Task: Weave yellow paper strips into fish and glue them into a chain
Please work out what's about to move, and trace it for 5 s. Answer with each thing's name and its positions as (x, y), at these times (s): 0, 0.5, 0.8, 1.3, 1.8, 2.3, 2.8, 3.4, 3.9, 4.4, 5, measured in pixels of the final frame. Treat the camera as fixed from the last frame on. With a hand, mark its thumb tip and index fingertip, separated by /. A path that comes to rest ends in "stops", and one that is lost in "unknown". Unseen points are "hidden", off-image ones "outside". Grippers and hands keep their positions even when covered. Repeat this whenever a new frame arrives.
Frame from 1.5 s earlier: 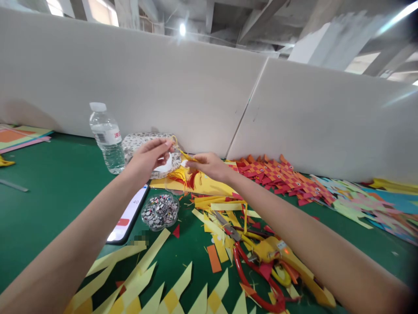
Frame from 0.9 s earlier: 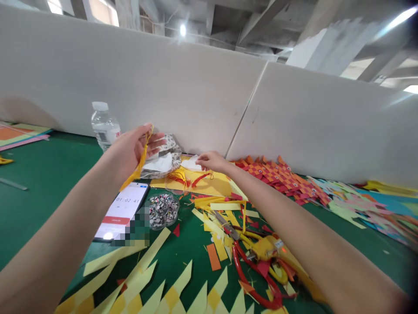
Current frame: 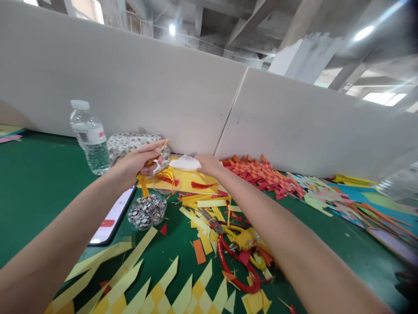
yellow tassel: (144, 183) (162, 178) (166, 180) (165, 176) (161, 188) (159, 192) (159, 189) (159, 187) (126, 161) (140, 166) (161, 177)
yellow tassel: hidden hidden hidden (167, 166) (171, 168) (164, 173) (168, 169) (170, 165) (139, 140) (146, 147) (169, 155)
white paper sheet: (185, 163) (196, 149) (199, 155) (193, 163) stops
left hand: (163, 152)/(170, 141) (168, 158)/(173, 144) (171, 165)/(172, 142) (168, 159)/(167, 139) (174, 175)/(180, 143) (167, 178)/(172, 143) (168, 178)/(173, 140) (167, 169)/(172, 140) (133, 144)/(134, 118) (145, 152)/(151, 125) (162, 161)/(169, 132)
right hand: (195, 167)/(195, 161) (212, 146)/(208, 145) (204, 151)/(203, 148) (171, 170)/(175, 177) (189, 161)/(190, 167) (206, 140)/(204, 144) (179, 169)/(178, 168) (184, 164)/(186, 167) (204, 155)/(204, 162) (197, 163)/(199, 168) (179, 189)/(180, 191)

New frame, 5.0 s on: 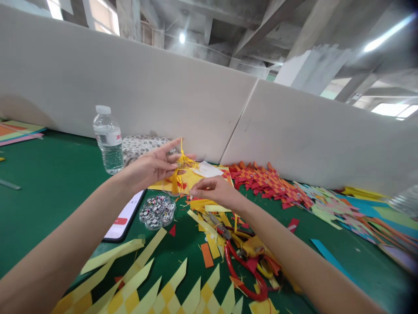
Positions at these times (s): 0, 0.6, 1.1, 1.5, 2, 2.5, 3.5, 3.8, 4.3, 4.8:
yellow tassel: (175, 181) (182, 188) (148, 146) (164, 171) (159, 174) (161, 175) (166, 165) (164, 164) (158, 177) (171, 169)
yellow tassel: (189, 161) (192, 161) (158, 150) (178, 176) (192, 181) (183, 167) (194, 186) stops
white paper sheet: (208, 169) (208, 169) (208, 169) (208, 169) (208, 169) (208, 169) (218, 158) (220, 161) (214, 171) (222, 172)
red tassel: (208, 189) (208, 189) (208, 189) (208, 189) (208, 189) (208, 189) (208, 189) (208, 189) (201, 175) (196, 163)
left hand: (178, 166)/(183, 139) (181, 151)/(178, 136) (148, 131)/(150, 121) (169, 155)/(173, 149) (169, 159)/(171, 152) (168, 160)/(170, 150) (174, 165)/(174, 168) (177, 165)/(166, 173) (171, 158)/(171, 169) (173, 159)/(170, 162)
right hand: (192, 193)/(191, 194) (179, 183)/(182, 189) (213, 164)/(216, 171) (180, 177)/(183, 175) (202, 174)/(205, 171) (183, 174)/(185, 171) (226, 157)/(224, 158) (224, 166)/(224, 163) (219, 183)/(220, 180) (212, 161)/(216, 159)

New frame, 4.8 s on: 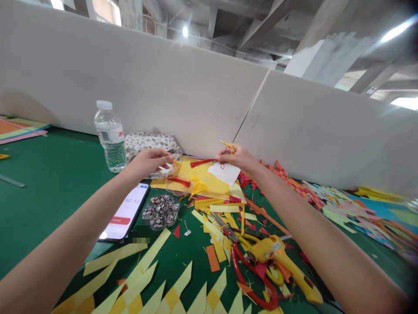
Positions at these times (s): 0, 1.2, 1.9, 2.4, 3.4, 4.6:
yellow tassel: (175, 167) (178, 163) (185, 163) (181, 161) (202, 192) (190, 246)
left hand: (176, 157)/(174, 160) (175, 151)/(180, 156) (175, 150)/(182, 159) (171, 151)/(161, 159) (203, 174)/(193, 189) (172, 248)/(170, 252)
right hand: (217, 159)/(222, 157) (200, 176)/(207, 171) (200, 166)/(214, 165) (204, 185)/(209, 180) (242, 217)/(236, 210) (269, 256)/(263, 240)

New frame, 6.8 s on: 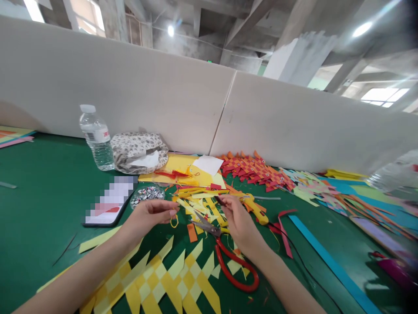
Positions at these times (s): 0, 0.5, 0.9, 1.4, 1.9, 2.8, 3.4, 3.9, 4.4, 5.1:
yellow tassel: (180, 207) (178, 211) (179, 208) (181, 212) (184, 212) (192, 213) (180, 238) (176, 238) (175, 241) (173, 240)
dark maroon tweezers: (221, 202) (204, 211) (201, 223) (202, 223) (199, 225) (199, 226) (197, 223) stops
left hand: (178, 211)/(178, 207) (180, 220)/(180, 218) (180, 222)/(181, 217) (183, 229)/(184, 219) (185, 232)/(185, 219) (181, 228)/(181, 225) (179, 223)/(180, 221) (182, 220)/(171, 218) (183, 220)/(183, 226) (183, 223)/(185, 223)
right hand: (224, 206)/(217, 205) (211, 220)/(202, 214) (206, 229)/(204, 233) (208, 229)/(201, 224) (204, 232)/(204, 232) (203, 231)/(203, 232) (205, 229)/(200, 222) (202, 232)/(201, 233) (203, 232)/(202, 230) (205, 231)/(202, 225)

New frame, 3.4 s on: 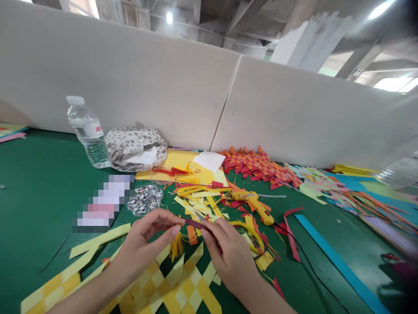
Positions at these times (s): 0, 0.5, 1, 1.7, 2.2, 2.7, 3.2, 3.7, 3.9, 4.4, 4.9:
yellow tassel: (177, 244) (173, 244) (172, 247) (170, 246) (170, 245) (171, 246) (170, 246) (168, 234) (169, 234) (177, 227) (177, 223)
left hand: (176, 227)/(178, 224) (180, 224)/(168, 222) (181, 223)/(181, 229) (181, 227)/(183, 226) (182, 226)/(182, 221) (176, 221)/(177, 220) (177, 221)/(177, 219) (175, 220)/(177, 225) (173, 223)/(177, 229) (182, 228)/(177, 235) (181, 222)/(174, 239)
right hand: (206, 233)/(200, 225) (202, 236)/(201, 236) (203, 237)/(202, 233) (205, 235)/(202, 228) (203, 238)/(199, 229) stops

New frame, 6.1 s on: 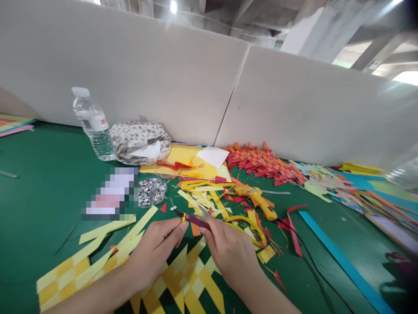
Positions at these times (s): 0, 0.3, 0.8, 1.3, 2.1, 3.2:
yellow tassel: (184, 219) (183, 216) (178, 215) (173, 219) (189, 223) (212, 233)
dark maroon tweezers: (197, 221) (198, 219) (227, 199) (234, 195) (223, 206) hidden
left hand: (187, 222)/(172, 244) (184, 219)/(168, 239) (176, 220)/(156, 239) (171, 223)/(156, 245) (190, 227)/(185, 251) (205, 240)/(195, 276)
right hand: (203, 229)/(205, 226) (206, 227)/(214, 233) (235, 206)/(240, 218) (236, 199)/(239, 198) (194, 219)/(192, 223) (227, 226)/(219, 229)

